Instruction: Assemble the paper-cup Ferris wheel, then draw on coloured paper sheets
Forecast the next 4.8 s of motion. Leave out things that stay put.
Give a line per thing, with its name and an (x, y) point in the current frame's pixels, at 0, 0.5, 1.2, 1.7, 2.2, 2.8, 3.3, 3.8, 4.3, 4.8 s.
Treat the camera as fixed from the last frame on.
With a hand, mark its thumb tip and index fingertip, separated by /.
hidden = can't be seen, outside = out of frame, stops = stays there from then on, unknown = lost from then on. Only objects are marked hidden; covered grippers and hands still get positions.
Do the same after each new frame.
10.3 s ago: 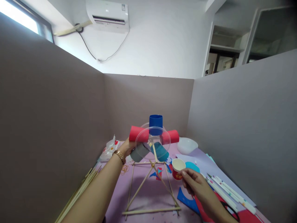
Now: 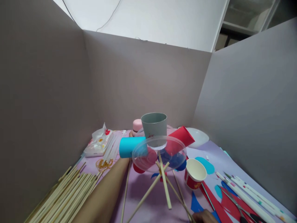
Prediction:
wheel of coloured paper cups with clear lids: (157, 147) (157, 147) (155, 142) (153, 130) (151, 125) (149, 126) (149, 122) (152, 118) (149, 107) (152, 112)
wooden stick stand: hidden hidden (156, 199) (153, 171) (149, 159) (146, 161) (147, 159) (149, 153) (149, 134) (152, 135)

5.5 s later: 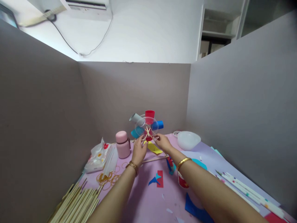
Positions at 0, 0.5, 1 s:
left hand: (148, 141)/(146, 136) (150, 132)/(148, 128) (149, 132)/(148, 128)
right hand: (153, 140)/(154, 138) (147, 135)/(148, 132) unknown

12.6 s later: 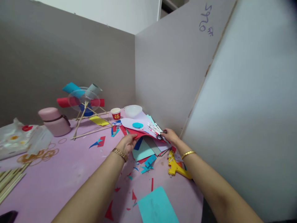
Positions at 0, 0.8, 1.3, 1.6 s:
right hand: (161, 133)/(161, 130) (160, 152)/(156, 149) (160, 143)/(159, 143) (157, 149)/(157, 146)

